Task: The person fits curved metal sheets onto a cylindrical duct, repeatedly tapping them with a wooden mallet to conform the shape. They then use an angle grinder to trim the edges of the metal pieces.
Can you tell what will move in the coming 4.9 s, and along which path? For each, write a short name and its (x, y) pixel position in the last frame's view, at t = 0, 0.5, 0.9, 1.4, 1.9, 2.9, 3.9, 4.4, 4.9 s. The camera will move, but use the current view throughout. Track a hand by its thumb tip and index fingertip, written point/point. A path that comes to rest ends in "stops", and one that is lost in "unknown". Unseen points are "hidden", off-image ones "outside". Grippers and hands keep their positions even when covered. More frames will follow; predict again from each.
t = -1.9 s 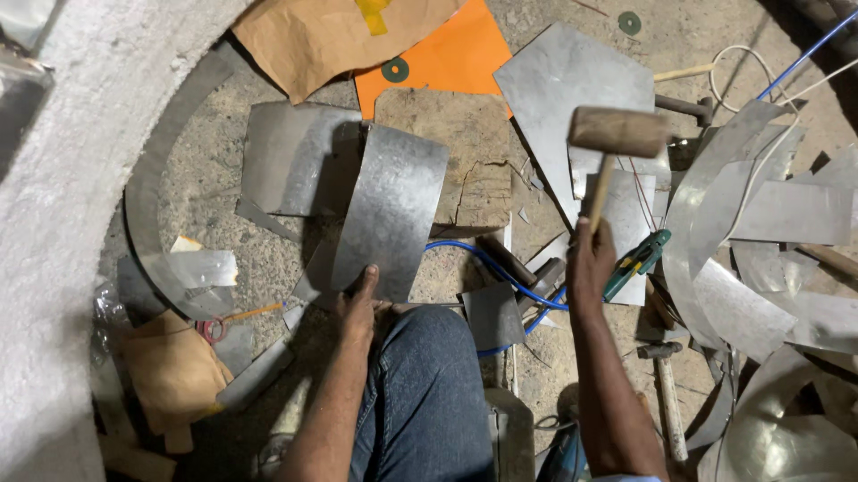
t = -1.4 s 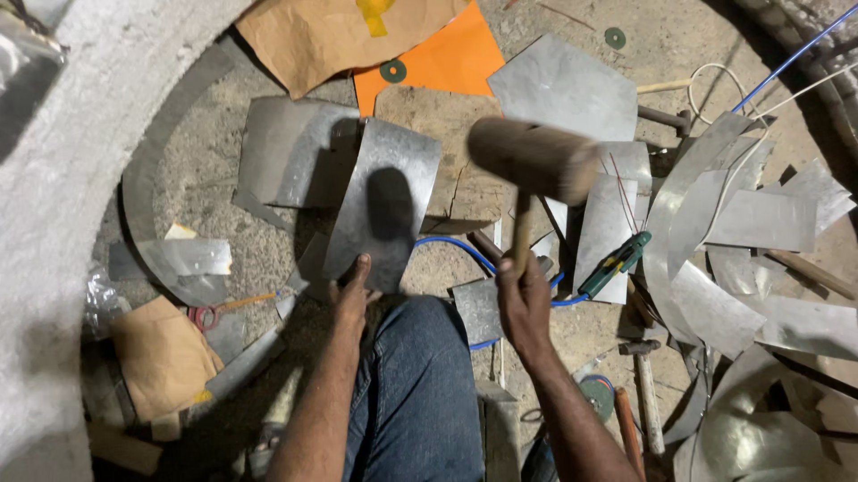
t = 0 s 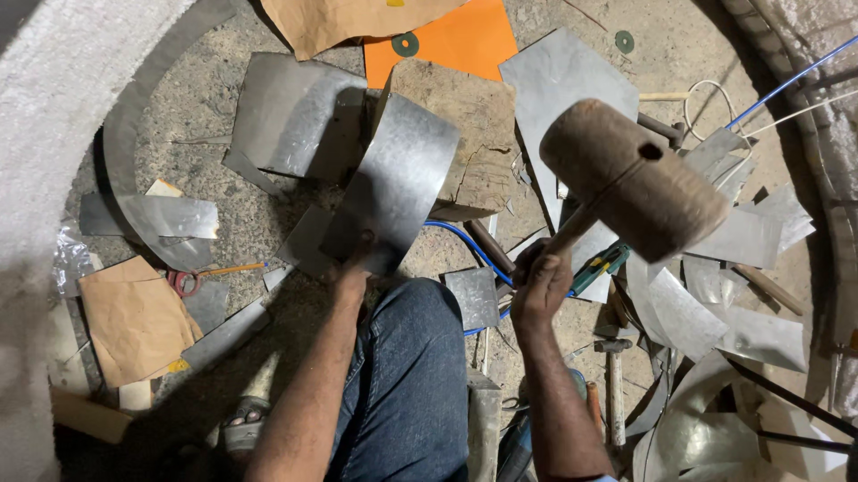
curved rectangular metal sheet: (395, 185) (400, 164) (396, 165) (379, 174) (340, 186) outside outside outside outside
wooden mallet: (627, 185) (582, 170) (568, 198) (483, 171) (481, 259) (344, 329) stops
left hand: (369, 230)/(352, 228) (374, 212)/(354, 222) (366, 213)/(339, 231) (346, 218)/(312, 237) (288, 202)/(285, 190) outside outside outside outside
right hand: (543, 253)/(524, 255) (528, 244)/(509, 249) (517, 257)/(498, 258) (507, 245)/(486, 259) (491, 218)/(498, 211) outside outside outside outside

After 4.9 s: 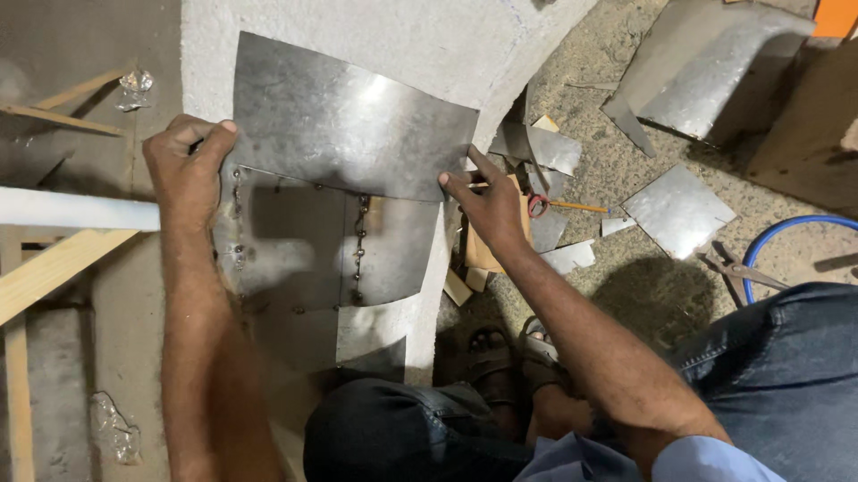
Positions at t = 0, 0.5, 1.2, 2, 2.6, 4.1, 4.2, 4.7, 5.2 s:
curved rectangular metal sheet: (354, 118) (360, 110) (369, 93) (360, 110) (377, 126) (369, 127) (369, 125) (369, 135) (372, 133)
left hand: (231, 130)/(229, 139) (244, 118)/(240, 123) (265, 101)/(262, 107) (267, 111)/(240, 73) (379, 116)/(301, 42) (395, 149)/(287, 40) (393, 151)/(286, 39) (386, 158)/(273, 39) (394, 155)/(287, 39)
right hand: (443, 181)/(469, 148) (449, 170)/(474, 140) (461, 156)/(477, 138) (436, 179)/(476, 141) (436, 188)/(473, 153) (461, 213)/(482, 164) (489, 237)/(495, 195) (559, 317)/(538, 280) (573, 288)/(556, 271)

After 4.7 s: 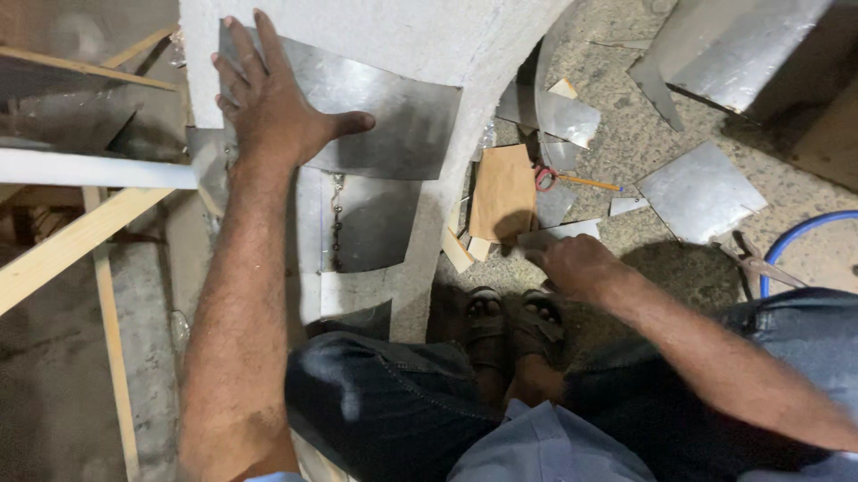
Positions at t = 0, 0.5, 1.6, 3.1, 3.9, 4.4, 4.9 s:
curved rectangular metal sheet: (351, 107) (355, 104) hidden (382, 69) (366, 74) stops
right hand: (545, 290)/(529, 252) (570, 261)/(555, 243) (588, 268)/(577, 235) (449, 151)/(475, 114) (442, 155)/(485, 102) stops

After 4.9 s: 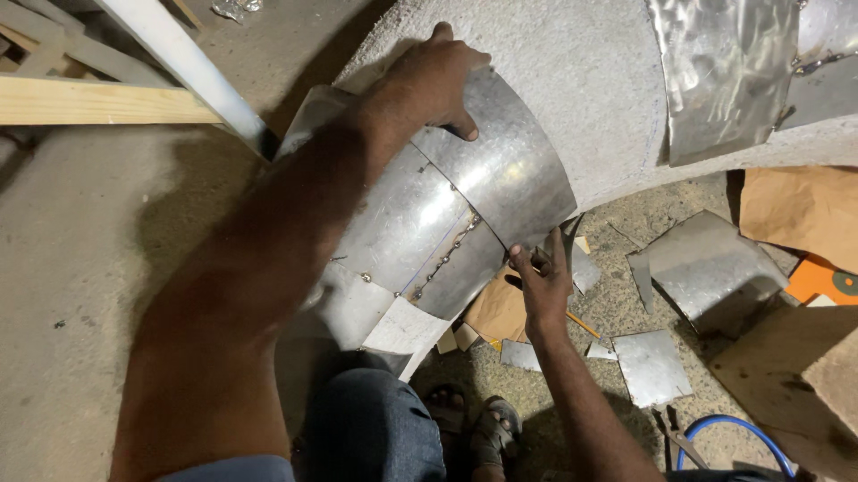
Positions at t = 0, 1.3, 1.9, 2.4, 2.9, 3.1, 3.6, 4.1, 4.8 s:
curved rectangular metal sheet: (499, 158) (746, 382) (813, 350) (828, 350) (845, 349) (852, 354) (848, 346) (844, 332) (839, 339)
left hand: (471, 140)/(483, 58) (686, 379)/(679, 293) (762, 337)/(753, 320) (776, 325)/(762, 305) (793, 313)/(775, 285) (793, 317)/(770, 282) (793, 307)/(773, 270) (806, 283)/(792, 246) (798, 296)/(781, 260)
right hand: (513, 251)/(557, 231) (621, 423)/(601, 399) outside (787, 478)/outside outside outside outside outside outside

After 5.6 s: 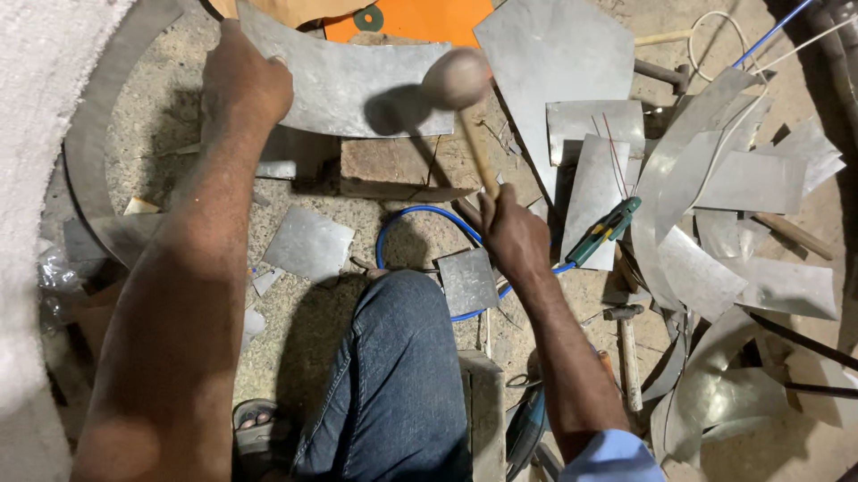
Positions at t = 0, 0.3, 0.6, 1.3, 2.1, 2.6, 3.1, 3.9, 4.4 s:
curved rectangular metal sheet: (349, 86) (352, 86) (358, 90) (323, 84) (258, 220) (290, 252) (135, 311) outside outside
wooden mallet: (459, 86) (477, 90) (509, 93) (486, 85) (508, 163) (521, 224) (521, 224) hidden hidden
left hand: (272, 62)/(232, 28) (275, 68)/(232, 38) (296, 90)/(253, 74) (248, 62)/(201, 32) (166, 251)/(173, 252) (276, 358)/(284, 369) outside outside outside
right hand: (497, 190)/(509, 197) (493, 201)/(504, 211) (498, 205)/(506, 213) (498, 192)/(505, 203) (478, 247)/(507, 218) (292, 377)/(282, 308) (224, 383)/(221, 322) outside outside

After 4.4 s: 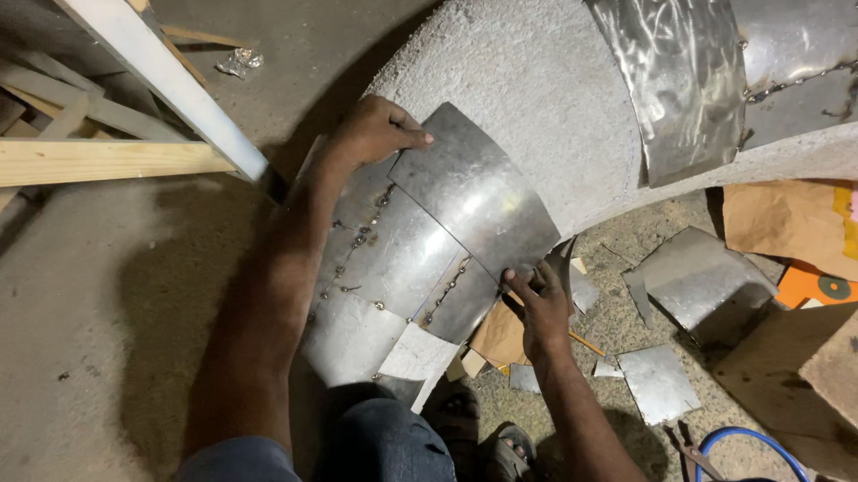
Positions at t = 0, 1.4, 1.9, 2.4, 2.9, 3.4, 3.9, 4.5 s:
right hand: (512, 275)/(530, 260) (515, 271)/(542, 256) (508, 271)/(543, 260) (500, 274)/(536, 260) stops

